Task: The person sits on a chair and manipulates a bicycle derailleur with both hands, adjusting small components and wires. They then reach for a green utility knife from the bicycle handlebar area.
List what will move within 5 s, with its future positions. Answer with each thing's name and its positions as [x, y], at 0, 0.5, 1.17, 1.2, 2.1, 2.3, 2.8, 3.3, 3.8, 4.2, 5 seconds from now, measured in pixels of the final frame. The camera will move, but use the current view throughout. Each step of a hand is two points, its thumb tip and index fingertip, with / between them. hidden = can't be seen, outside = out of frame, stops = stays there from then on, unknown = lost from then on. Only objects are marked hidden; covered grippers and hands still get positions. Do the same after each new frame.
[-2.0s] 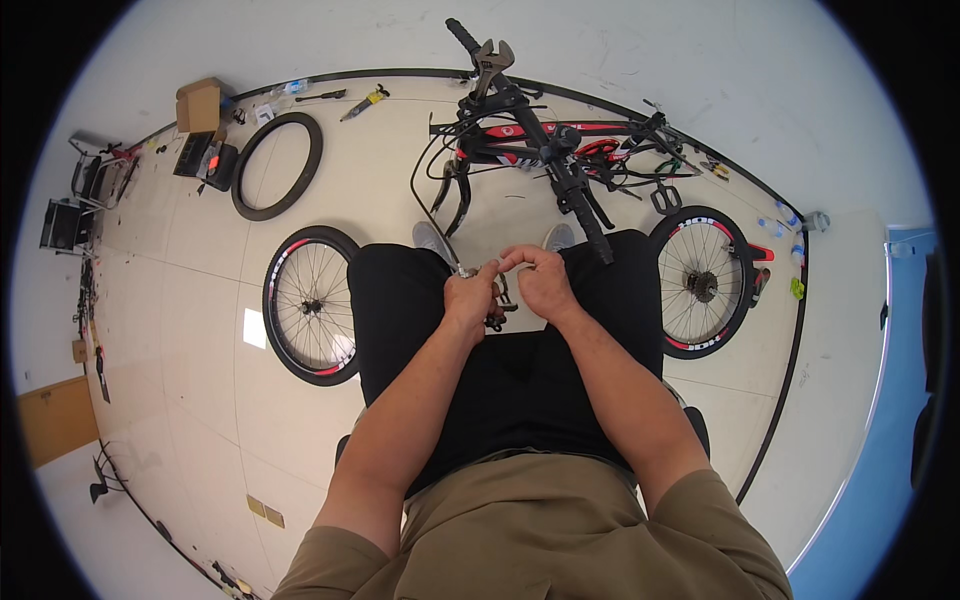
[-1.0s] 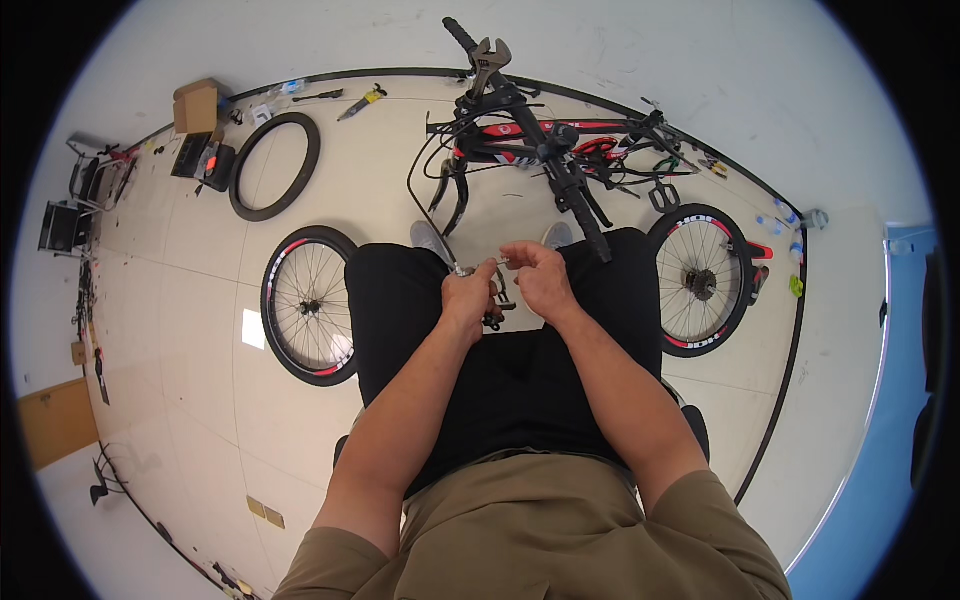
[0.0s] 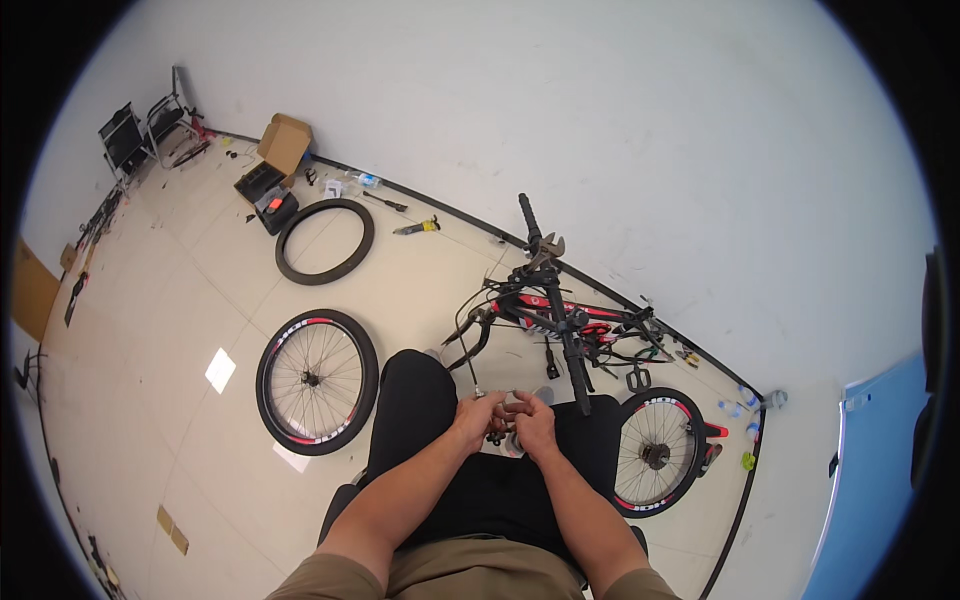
left hand: [502, 392]/[500, 407] [487, 394]/[485, 405] [484, 397]/[482, 408] [484, 397]/[482, 408] [486, 395]/[487, 405] stops
right hand: [517, 417]/[510, 394] [506, 414]/[500, 389] [497, 401]/[493, 394] [497, 400]/[493, 393] [495, 399]/[494, 391] [497, 403]/[496, 393] [504, 406]/[501, 395] stops

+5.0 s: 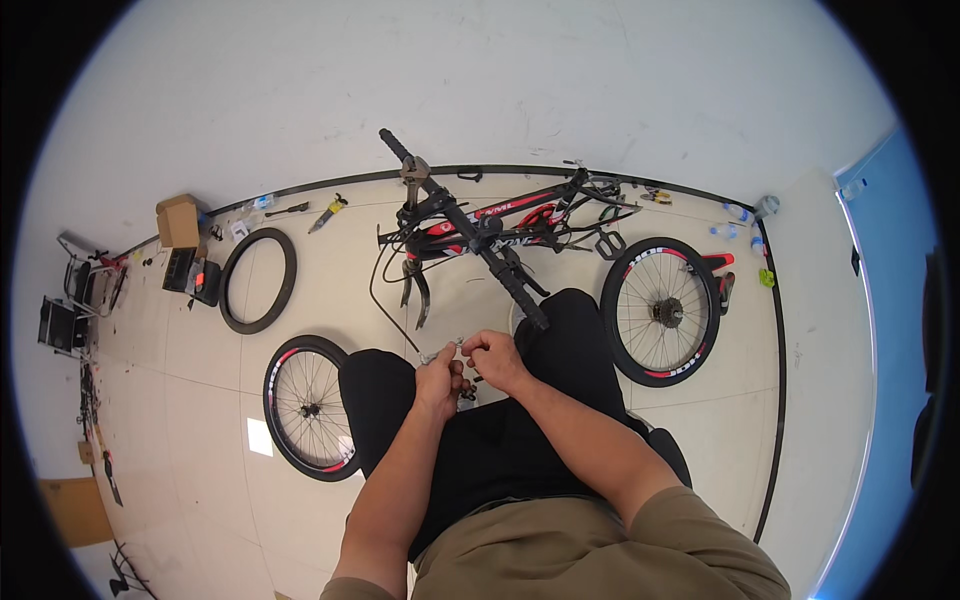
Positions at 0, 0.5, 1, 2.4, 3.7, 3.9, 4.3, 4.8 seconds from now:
right hand: [474, 351]/[464, 344] [476, 350]/[465, 342] [480, 351]/[467, 344] [485, 345]/[472, 314] stops

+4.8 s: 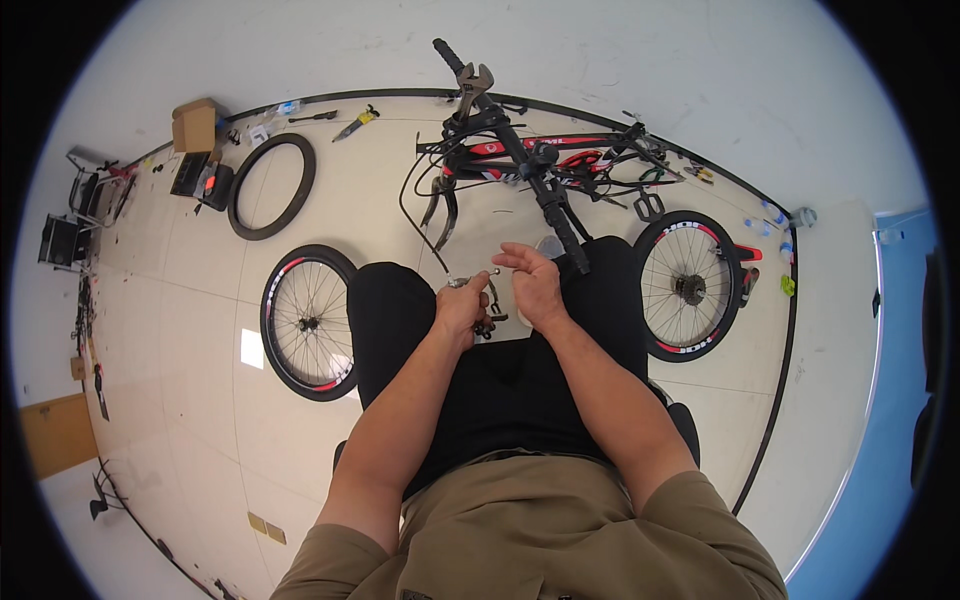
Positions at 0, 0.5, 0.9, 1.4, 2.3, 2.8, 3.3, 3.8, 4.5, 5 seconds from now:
silver bicycle brake caliper: [487, 300] [487, 300] [487, 299] [488, 298] [488, 298] [486, 297] [484, 297] [485, 298] [487, 295] [484, 271]
left hand: [486, 273]/[484, 288] [486, 274]/[485, 286] [486, 274]/[485, 286] [486, 273]/[485, 286] [486, 273]/[485, 286] [477, 273]/[481, 285] [470, 267]/[479, 282] [470, 267]/[479, 282] [465, 263]/[478, 282] [459, 257]/[482, 266]
right hand: [518, 279]/[500, 249] [514, 279]/[500, 255] [519, 278]/[507, 257] [516, 278]/[506, 258] [516, 279]/[503, 257] [515, 281]/[501, 258] [515, 284]/[501, 259] [512, 284]/[499, 261] [506, 282]/[491, 251] [528, 255]/[517, 248]

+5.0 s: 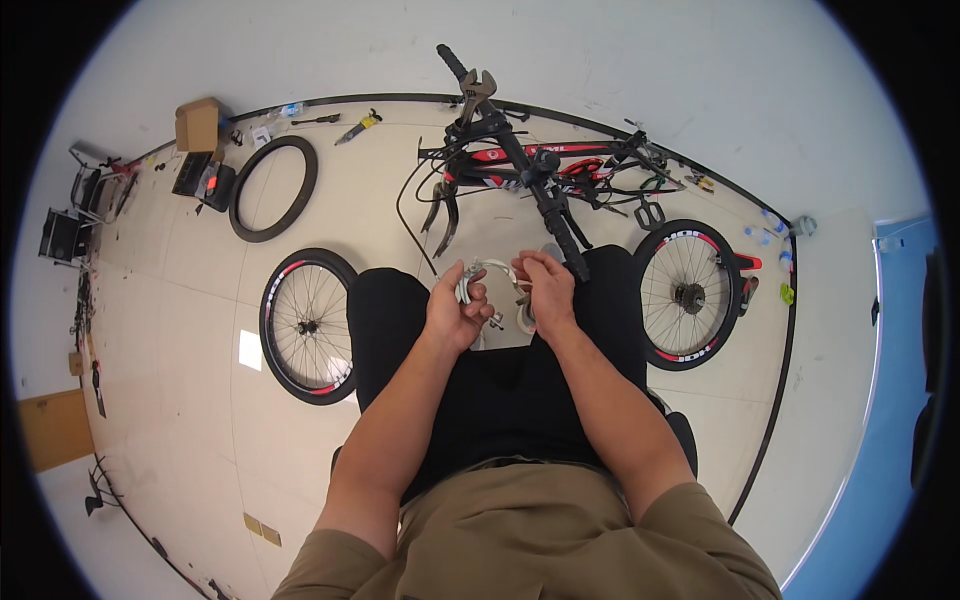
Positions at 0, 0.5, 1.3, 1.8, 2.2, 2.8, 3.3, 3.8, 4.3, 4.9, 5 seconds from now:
silver bicycle brake caliper: [483, 277] [464, 262] [466, 260] [464, 262] [466, 261] [467, 265] [467, 264] [466, 266] [457, 269] [456, 259] [458, 258]
left hand: [458, 263]/[481, 273] [434, 253]/[468, 255] [444, 266]/[465, 256] [445, 265]/[464, 256] [445, 271]/[468, 257] [441, 268]/[462, 264] [445, 270]/[469, 266] [433, 265]/[470, 259] [415, 262]/[463, 269] [414, 258]/[457, 266] [415, 257]/[458, 262]
right hand: [527, 263]/[517, 255] [523, 272]/[504, 284] [515, 273]/[501, 278] [511, 261]/[501, 268] [513, 260]/[494, 279] [507, 265]/[498, 285] [510, 265]/[498, 284] [506, 268]/[497, 287] [500, 275]/[490, 288] [507, 270]/[500, 273] [510, 266]/[501, 272]

